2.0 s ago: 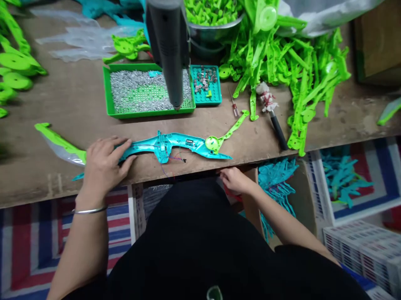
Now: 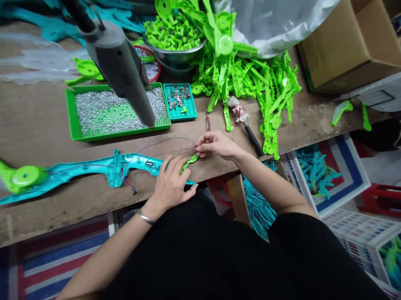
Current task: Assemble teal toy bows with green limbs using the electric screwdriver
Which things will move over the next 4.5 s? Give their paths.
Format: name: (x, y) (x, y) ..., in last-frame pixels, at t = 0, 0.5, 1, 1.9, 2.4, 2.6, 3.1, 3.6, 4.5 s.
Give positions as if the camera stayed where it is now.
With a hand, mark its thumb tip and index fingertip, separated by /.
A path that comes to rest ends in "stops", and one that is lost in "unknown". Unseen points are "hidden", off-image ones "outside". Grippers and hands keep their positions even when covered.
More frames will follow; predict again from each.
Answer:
teal toy bow with green limbs: (116, 168) (115, 168) (114, 168) (115, 168) (115, 177) (115, 177) (116, 172) (116, 169) (118, 168)
thin red and blue wire: (170, 138) (159, 141) (160, 144) (175, 160) (149, 203) (148, 212) (193, 161) (200, 153) (201, 152)
left hand: (196, 183)/(191, 173) (195, 185)/(191, 169) (196, 185)/(194, 163) (196, 188)/(194, 165) (182, 223)/(195, 218) (199, 212)/(198, 213) (190, 172)/(193, 160) (192, 176)/(193, 168) (194, 178)/(193, 171)
right hand: (194, 151)/(197, 147) (190, 155)/(190, 152) (192, 156)/(187, 157) (198, 158)/(192, 161) (184, 162)/(183, 158) (187, 170)/(179, 163) (200, 160)/(198, 152) (206, 152)/(206, 147) (204, 152)/(206, 151)

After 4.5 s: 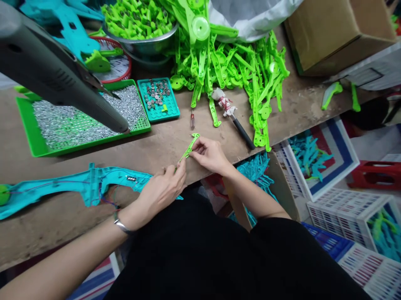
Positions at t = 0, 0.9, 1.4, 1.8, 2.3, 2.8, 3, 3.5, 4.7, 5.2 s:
thin red and blue wire: (187, 152) (186, 154) (185, 154) (186, 154) (185, 155) (177, 169) (175, 171) (172, 171) (168, 172) (165, 173)
left hand: (182, 182)/(182, 173) (179, 179)/(184, 173) (180, 179)/(184, 173) (180, 179)/(183, 172) (182, 184)/(181, 168) (171, 176)/(169, 179) (176, 179)/(170, 177) (168, 181)/(170, 181) (161, 176)/(161, 180) (156, 177)/(157, 179)
right hand: (191, 153)/(193, 151) (192, 147)/(188, 146) (193, 147)/(190, 146) (194, 148)/(190, 150) (195, 153)/(189, 151) (181, 164)/(175, 166) (179, 164)/(175, 165) (176, 165)/(175, 165) (177, 169)/(167, 175) (176, 170)/(169, 175)

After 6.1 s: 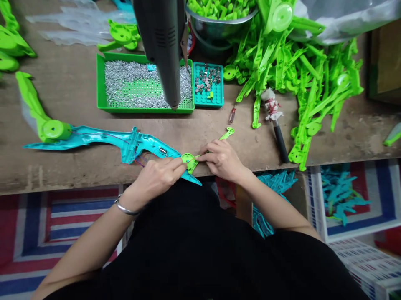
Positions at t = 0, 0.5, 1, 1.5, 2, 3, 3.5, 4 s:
teal toy bow with green limbs: (131, 144) (130, 145) (128, 144) (125, 140) (126, 140) (129, 144) (132, 141) (127, 129)
thin red and blue wire: (190, 160) (188, 159) (183, 158) (172, 154) (176, 155) (190, 159) stops
left hand: (181, 166)/(183, 166) (174, 155)/(173, 159) (174, 155)/(172, 161) (164, 150)/(165, 153) (165, 145)/(167, 147) (169, 145)/(172, 151) (171, 147)/(174, 153) (161, 149)/(165, 143)
right hand: (205, 157)/(196, 159) (205, 157)/(196, 160) (195, 164)/(188, 165) (186, 166)/(174, 157) (183, 166)/(174, 159) outside outside (303, 6)/outside

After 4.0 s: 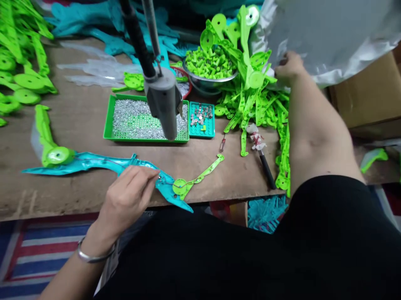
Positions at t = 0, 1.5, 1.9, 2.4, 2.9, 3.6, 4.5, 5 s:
teal toy bow with green limbs: (128, 164) (131, 174) (130, 173) (130, 174) (130, 174) (130, 173) (130, 173) (126, 177)
translucent plastic blade insert: hidden (214, 184) (207, 183) (204, 183) (203, 184) (205, 183) stops
left hand: (156, 180)/(160, 176) (189, 209)/(187, 180) (190, 209)/(186, 179) (190, 209)/(186, 180) (189, 210)/(188, 181) (187, 202)/(193, 187) (183, 202)/(191, 188) (179, 205)/(191, 197)
right hand: (270, 69)/(276, 61) (216, 182)/(220, 178) (209, 179)/(214, 175) (203, 179)/(210, 175) (200, 178)/(209, 177) (216, 155)/(221, 164) (258, 124)/(258, 111) (325, 85)/(328, 81)

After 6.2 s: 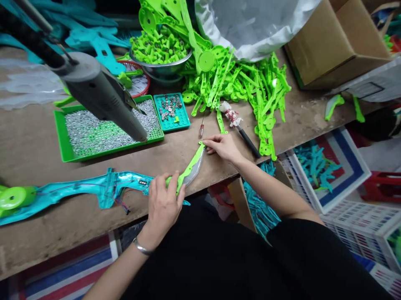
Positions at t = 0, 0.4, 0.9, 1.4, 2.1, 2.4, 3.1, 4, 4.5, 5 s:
teal toy bow with green limbs: (108, 187) (108, 187) (107, 188) (105, 188) (54, 190) (60, 189) (60, 187) (67, 189) stops
green limb cover: (189, 167) (189, 166) (192, 164) (192, 164) (153, 175) (157, 175) (155, 174) (156, 178) (151, 181) (150, 183)
grey electric screwdriver: (103, 93) (103, 93) (103, 93) (103, 93) (93, 94) (82, 70) (92, 83) (38, 170) (68, 187) (88, 198)
left hand: (182, 185)/(178, 172) (182, 184)/(182, 169) (185, 189)/(189, 169) (186, 191)/(189, 169) (150, 195)/(120, 179) (158, 201)/(142, 183) (154, 196)/(131, 178) (153, 196)/(149, 181) stops
right hand: (201, 142)/(202, 142) (200, 145)/(201, 142) (198, 147)/(204, 143) (198, 147)/(203, 142) (110, 133)/(112, 95) (83, 103)/(88, 80) (81, 97)/(85, 91) (87, 173)/(102, 154) unknown

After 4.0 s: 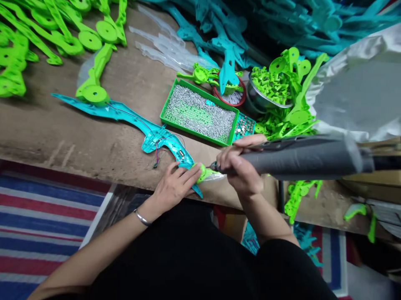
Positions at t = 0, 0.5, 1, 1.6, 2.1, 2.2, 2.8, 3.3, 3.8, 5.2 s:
green limb cover: (207, 172) (201, 172) (199, 173) (212, 171) (212, 170) (214, 170) (214, 169) (214, 168) (214, 168) (220, 166)
grey electric screwdriver: (294, 159) (269, 169) (249, 176) (250, 95) (244, 89) (264, 91) (290, 163) (282, 170) (275, 162) (327, 155)
left hand: (195, 185)/(204, 172) (197, 186)/(203, 172) (198, 186)/(200, 173) (199, 190)/(205, 174) (200, 195)/(205, 173) (205, 199)/(210, 172) (209, 193)/(215, 173) (209, 191)/(217, 173) (209, 190)/(215, 173) (208, 187)/(217, 171)

